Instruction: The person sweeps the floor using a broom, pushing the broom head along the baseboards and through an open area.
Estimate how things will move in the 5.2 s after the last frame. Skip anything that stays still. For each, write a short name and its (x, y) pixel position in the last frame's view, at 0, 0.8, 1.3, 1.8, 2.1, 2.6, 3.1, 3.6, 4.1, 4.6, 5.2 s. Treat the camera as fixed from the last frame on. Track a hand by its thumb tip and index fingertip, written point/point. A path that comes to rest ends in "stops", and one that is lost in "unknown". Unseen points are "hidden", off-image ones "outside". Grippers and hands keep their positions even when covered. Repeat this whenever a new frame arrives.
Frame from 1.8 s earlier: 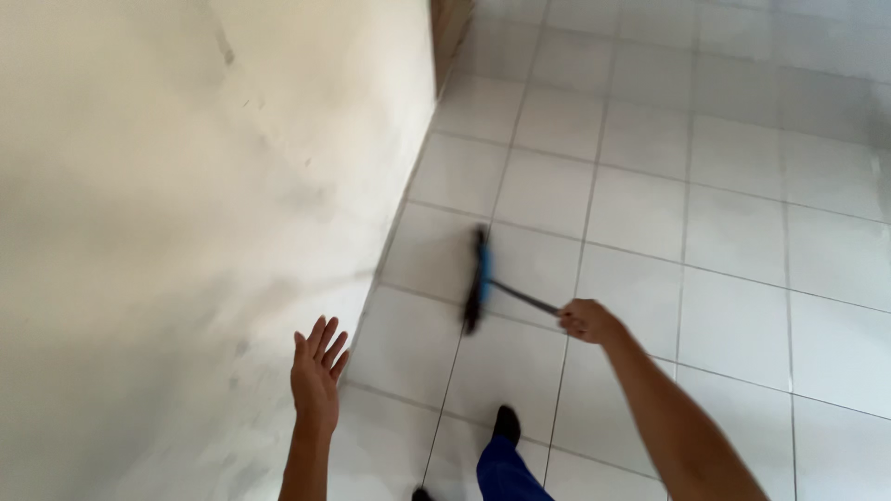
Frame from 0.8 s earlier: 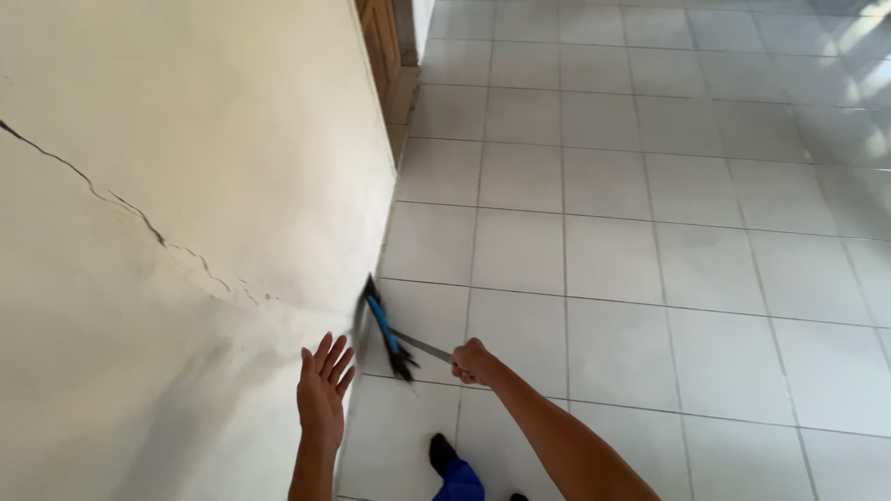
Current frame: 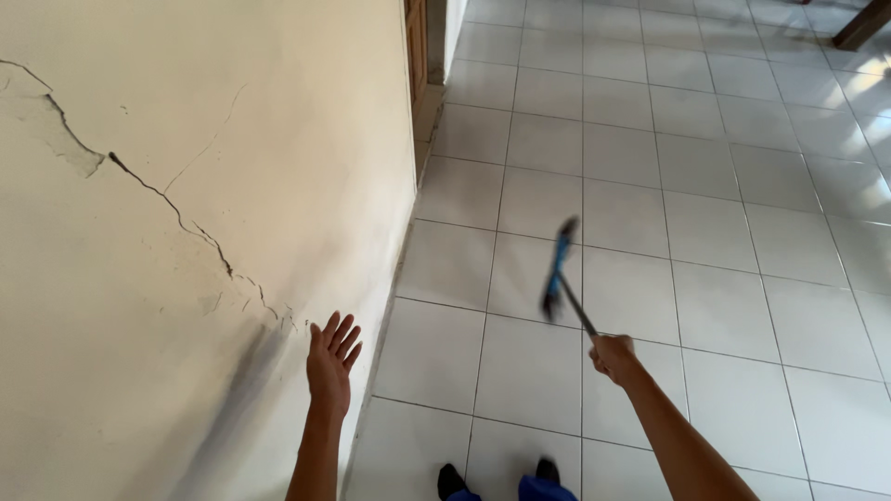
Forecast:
broom with blue head and black bristles: (560, 274) (379, 323) (398, 276) outside outside outside outside outside outside outside outside
left hand: (313, 326)/(338, 313) outside/(217, 478) outside outside outside outside outside outside outside outside outside
right hand: (593, 341)/(593, 347) (456, 326)/(458, 332) (412, 325)/(420, 330) (290, 495)/(297, 495) outside outside outside outside outside outside outside

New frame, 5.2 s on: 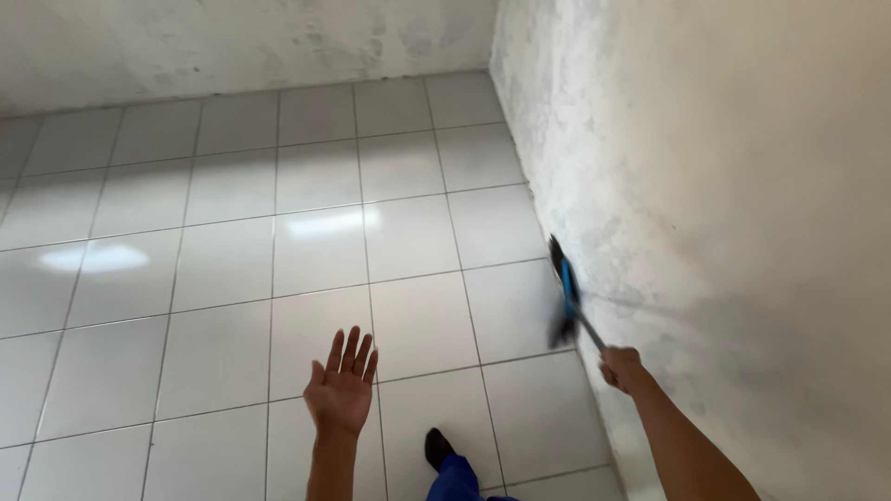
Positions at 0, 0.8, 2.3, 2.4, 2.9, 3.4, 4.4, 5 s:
broom with blue head and black bristles: (572, 306) (398, 241) (495, 200) (534, 213) (468, 200) (423, 153) (402, 151) (511, 131)
left hand: (315, 363)/(342, 331) (292, 309)/(320, 282) (341, 237)/(365, 222) (348, 227)/(371, 215) (314, 194)/(341, 187) (297, 153)/(331, 150) (302, 115)/(332, 116) (301, 119)/(329, 119)
right hand: (600, 350)/(598, 358) (486, 292)/(494, 296) (547, 245)/(548, 249) (563, 246)/(561, 248) (472, 251)/(475, 253) (481, 198)/(482, 202) (468, 167)/(471, 168) (535, 159)/(536, 160)

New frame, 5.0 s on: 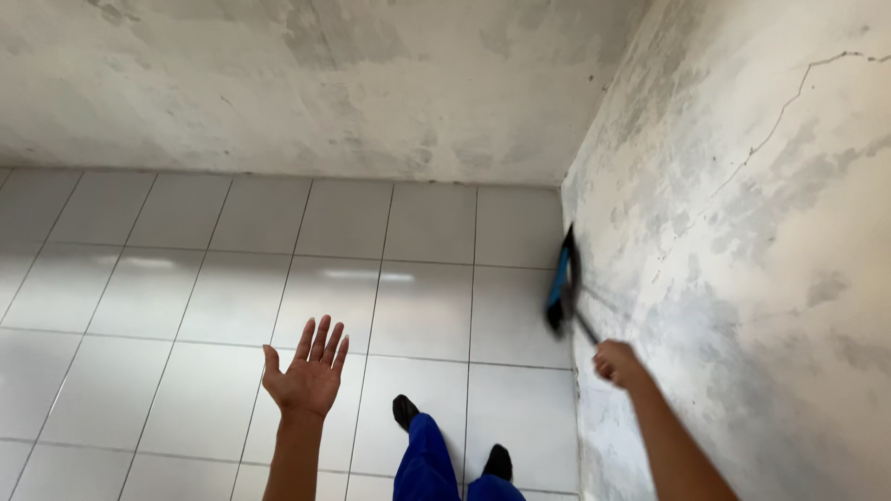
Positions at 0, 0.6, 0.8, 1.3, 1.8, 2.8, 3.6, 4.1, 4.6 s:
broom with blue head and black bristles: (567, 298) (391, 271) (433, 255) (534, 258) (427, 208) (385, 198) (514, 204) (342, 195) (443, 200)
left hand: (266, 346)/(313, 320) (256, 282)/(304, 266) (238, 273)/(287, 255) (257, 241)/(305, 228) (272, 198)/(319, 190) (235, 192)/(283, 183) (219, 191)/(268, 179) (161, 190)/(217, 177) (157, 200)/(208, 181)
right hand: (593, 346)/(594, 351) (485, 315)/(487, 321) (528, 304)/(530, 308) (554, 288)/(558, 287) (524, 244)/(532, 246) (457, 228)/(457, 234) (499, 243)/(497, 243) (420, 223)/(424, 225) (467, 206)/(468, 207)

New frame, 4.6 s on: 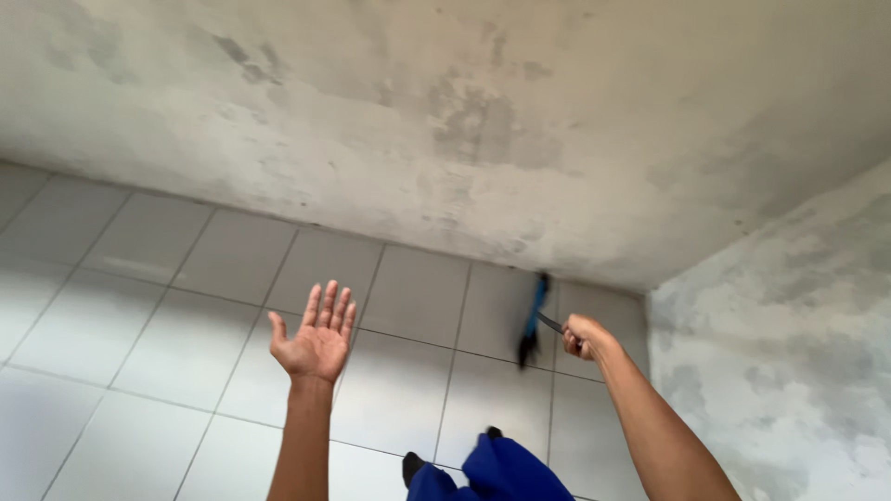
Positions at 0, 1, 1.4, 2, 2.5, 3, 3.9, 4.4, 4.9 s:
broom with blue head and black bristles: (537, 315) (445, 269) (475, 293) (316, 256) (437, 304) (246, 269) (404, 277) (206, 224) (357, 268)
left hand: (270, 314)/(319, 286) (230, 309)/(281, 283) (182, 280)/(241, 260) (123, 267)/(190, 249) (126, 282)/(188, 257) (99, 327)/(160, 292) (96, 248)/(166, 235) outside/(69, 239) (77, 245)/(144, 234)
right hand: (563, 326)/(567, 331) (527, 292)/(528, 302) (481, 332)/(479, 334) (395, 306)/(395, 309) (441, 322)/(445, 317) (330, 306)/(333, 308) (385, 310)/(384, 309) (278, 273)/(277, 276) (404, 305)/(400, 309)

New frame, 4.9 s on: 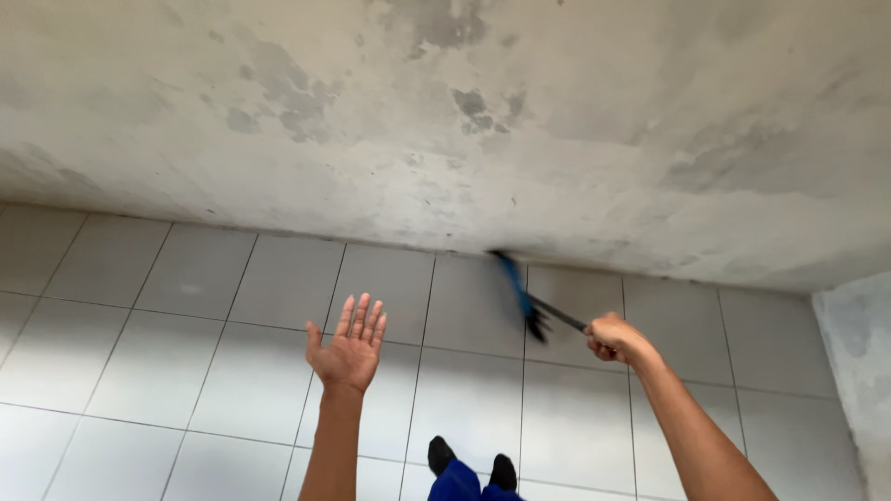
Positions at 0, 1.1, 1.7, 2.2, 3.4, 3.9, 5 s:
broom with blue head and black bristles: (528, 296) (483, 285) (407, 329) (353, 287) (283, 275) (444, 284) (280, 261)
left hand: (310, 325)/(353, 300) (257, 374)/(308, 338) (153, 392)/(214, 355) (140, 384)/(197, 345) (117, 357)/(175, 318) (150, 318)/(207, 288) outside/(59, 298)
right hand: (589, 330)/(590, 335) (552, 341)/(553, 354) (415, 387)/(412, 391) (455, 350)/(463, 356) (394, 304)/(397, 308) (467, 334)/(467, 335) (372, 297)/(375, 300)

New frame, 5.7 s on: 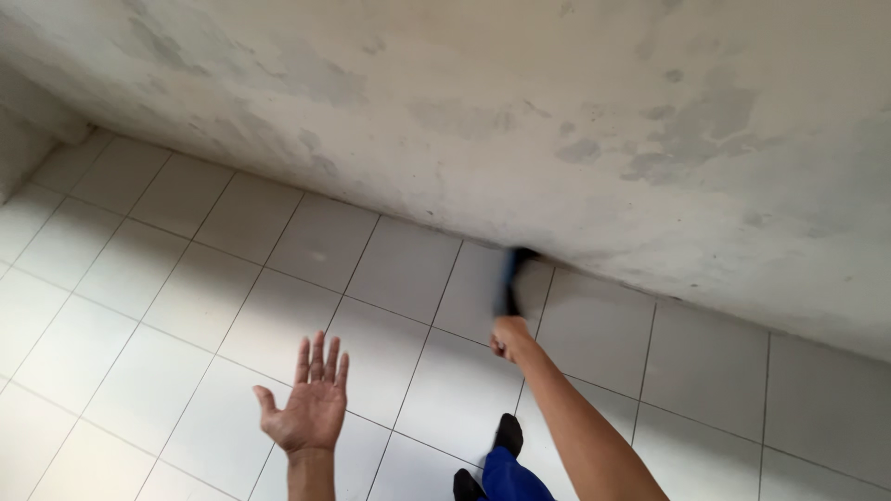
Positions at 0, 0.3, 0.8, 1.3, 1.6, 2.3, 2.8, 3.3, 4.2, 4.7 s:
broom with blue head and black bristles: (507, 288) (404, 273) (573, 294) (535, 295) (440, 276) (506, 300) (508, 303) (354, 255) (384, 285) (185, 263)
left hand: (254, 388)/(308, 339) (245, 387)/(301, 337) (331, 322)/(381, 292) (257, 313)/(314, 281) (213, 305)/(274, 278) (216, 305)/(280, 272) (206, 352)/(269, 312) (161, 385)/(230, 337) (64, 313)/(135, 276) (15, 296)/(87, 264)
right hand: (498, 329)/(493, 335) (487, 319)/(489, 323) (625, 340)/(625, 346) (527, 342)/(520, 350) (448, 330)/(440, 336) (518, 327)/(522, 332) (461, 330)/(457, 335) (438, 324)/(435, 327) (358, 344)/(356, 350) (270, 317)/(278, 321)

